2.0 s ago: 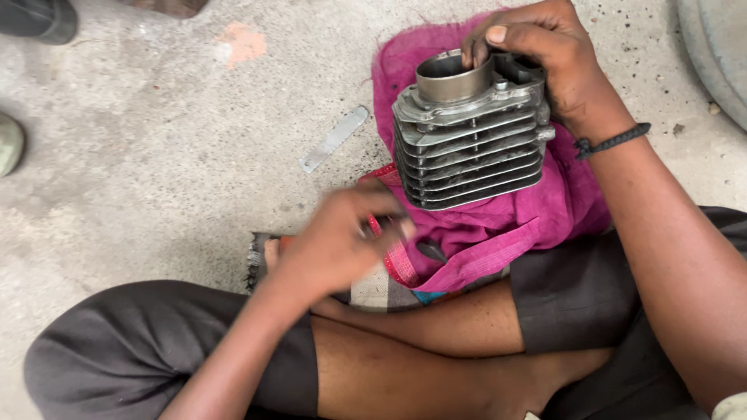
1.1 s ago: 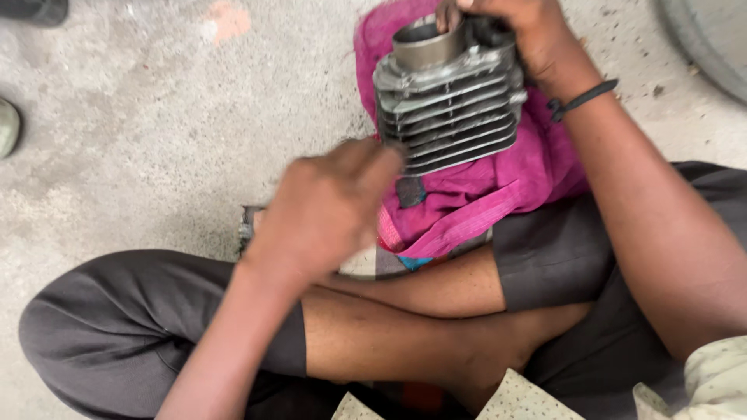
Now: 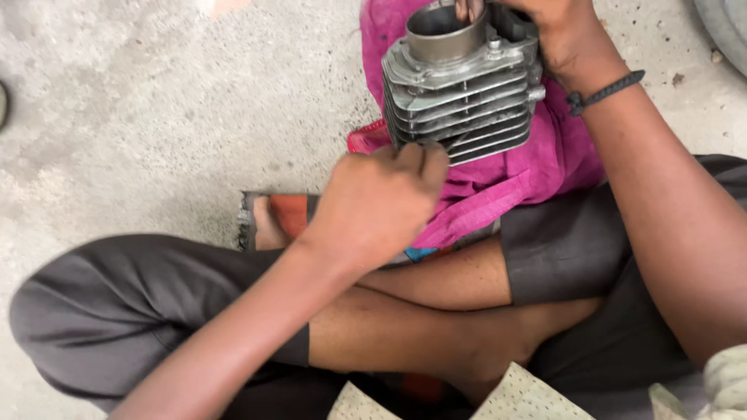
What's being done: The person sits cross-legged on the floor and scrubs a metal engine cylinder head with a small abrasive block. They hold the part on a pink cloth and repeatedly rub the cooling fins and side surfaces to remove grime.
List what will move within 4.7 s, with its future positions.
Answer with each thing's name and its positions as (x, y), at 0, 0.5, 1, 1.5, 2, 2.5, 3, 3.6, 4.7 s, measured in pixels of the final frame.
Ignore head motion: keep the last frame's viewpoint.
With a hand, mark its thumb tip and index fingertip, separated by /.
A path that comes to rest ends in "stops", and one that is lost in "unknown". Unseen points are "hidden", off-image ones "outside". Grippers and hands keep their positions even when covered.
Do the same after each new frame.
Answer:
finned metal engine cylinder: (460, 89) (461, 89) (462, 83) (463, 90) (458, 88) (464, 85) (467, 85) (472, 85) (473, 72)
flat metal hacksaw blade piece: (455, 141) (417, 162) hidden hidden hidden hidden hidden hidden hidden
left hand: (404, 189)/(406, 176) (376, 216)/(383, 189) (422, 172)/(422, 162) (393, 180)/(394, 167) (400, 181)/(400, 171) (398, 172)/(399, 165) (398, 163)/(402, 159) (403, 166)/(408, 150) (482, 145)/(488, 135)
right hand: outside/(480, 19) outside/(485, 15) outside/(475, 11) outside/(474, 9) outside/(472, 12) outside/(469, 0) unknown

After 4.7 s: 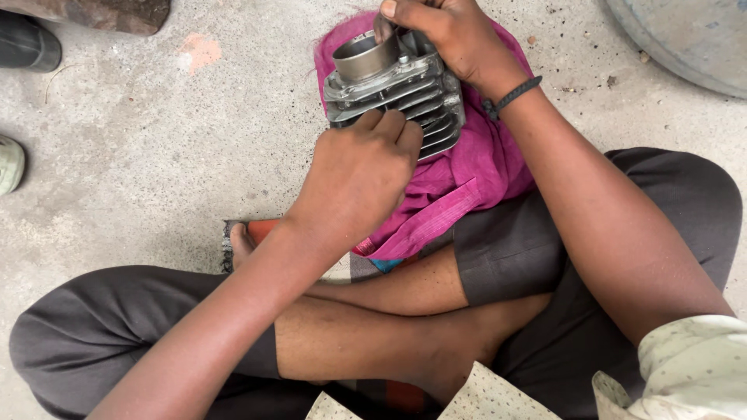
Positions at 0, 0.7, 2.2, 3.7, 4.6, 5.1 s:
finned metal engine cylinder: (392, 96) (390, 100) (384, 105) (398, 76) (383, 92) (380, 92)
flat metal hacksaw blade piece: hidden hidden (354, 201) (247, 201) stops
blue-backed sandpaper piece: (385, 265) (385, 265) (385, 265) (385, 265) (364, 181) (336, 166)
left hand: (395, 160)/(397, 151) (395, 166)/(399, 153) (326, 242)/(335, 224) (361, 254)/(380, 230) (345, 188)/(352, 153) (314, 164)/(327, 142)
right hand: (389, 9)/(384, 35) (385, 17)/(382, 43) (392, 24)/(396, 38) (438, 4)/(440, 17) outside/(383, 24) outside/(379, 25)

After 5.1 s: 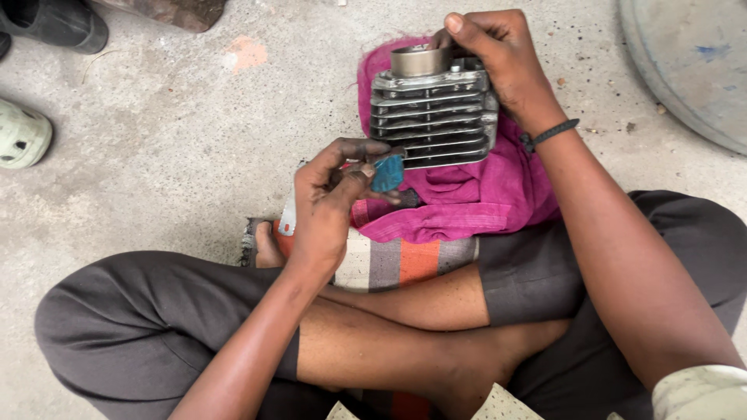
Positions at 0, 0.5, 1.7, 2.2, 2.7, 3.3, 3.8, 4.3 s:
blue-backed sandpaper piece: (388, 173) (380, 167) (377, 135) (389, 144) (406, 153) hidden hidden hidden
left hand: (368, 168)/(384, 149) (388, 185)/(378, 161) (352, 163)/(370, 132) (375, 174)/(391, 140) (401, 186)/(409, 151) (398, 187)/(401, 168) (420, 188)/(417, 175) (403, 195)/(406, 175)
right hand: (452, 20)/(439, 50) (455, 17)/(440, 50) (446, 31)/(438, 62) (445, 32)/(437, 63) (445, 38)/(439, 61) (442, 41)/(435, 64) stops

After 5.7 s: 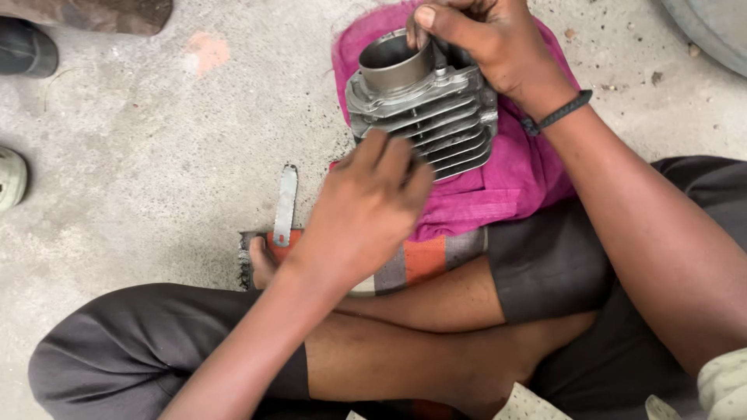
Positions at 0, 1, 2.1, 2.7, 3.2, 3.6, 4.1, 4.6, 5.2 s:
blue-backed sandpaper piece: hidden (314, 196) (392, 169) (396, 160) hidden hidden hidden hidden hidden
left hand: (404, 198)/(403, 181) (313, 200)/(318, 184) (384, 198)/(387, 177) (387, 198)/(387, 181) (401, 192)/(399, 175) (423, 181)/(422, 164) (409, 181)/(412, 168) (416, 191)/(416, 176) (401, 166)/(424, 151)
right hand: (421, 12)/(416, 34) (424, 25)/(418, 50) (424, 16)/(418, 45) (429, 11)/(426, 42) (427, 13)/(420, 36) (425, 8)/(418, 35) (419, 9)/(411, 33) (418, 14)/(413, 37) (420, 14)/(415, 38)

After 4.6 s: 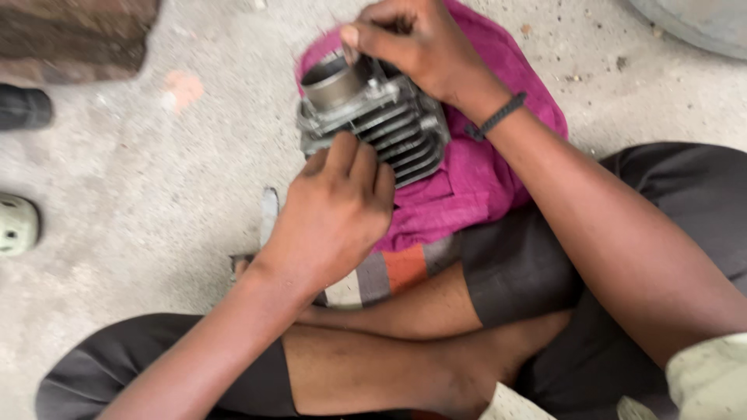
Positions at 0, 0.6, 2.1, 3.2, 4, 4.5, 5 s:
blue-backed sandpaper piece: hidden hidden hidden hidden (404, 161) (394, 163) (383, 165)
left hand: (363, 204)/(360, 191) (339, 183)/(355, 168) (385, 186)/(393, 161) (390, 193)/(408, 155) (386, 205)/(401, 174) (416, 181)/(419, 156) (369, 203)/(380, 173)

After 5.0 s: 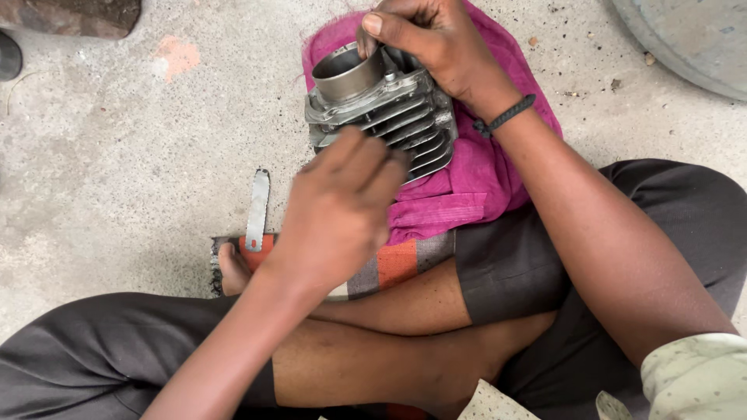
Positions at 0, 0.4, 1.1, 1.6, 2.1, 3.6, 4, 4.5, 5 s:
left hand: (383, 196)/(397, 166) (432, 192)/(431, 170) (438, 179)/(440, 163) (404, 187)/(412, 173) (408, 185)/(428, 157) (407, 180)/(401, 171) (389, 195)/(383, 186) (388, 195)/(384, 183) (406, 194)/(400, 180)
right hand: (370, 24)/(369, 52) (371, 27)/(370, 54) (374, 22)/(371, 39) (380, 18)/(378, 38) (381, 12)/(379, 42) (388, 12)/(390, 47) (383, 17)/(383, 53) (370, 15)/(369, 55) (366, 15)/(369, 58)

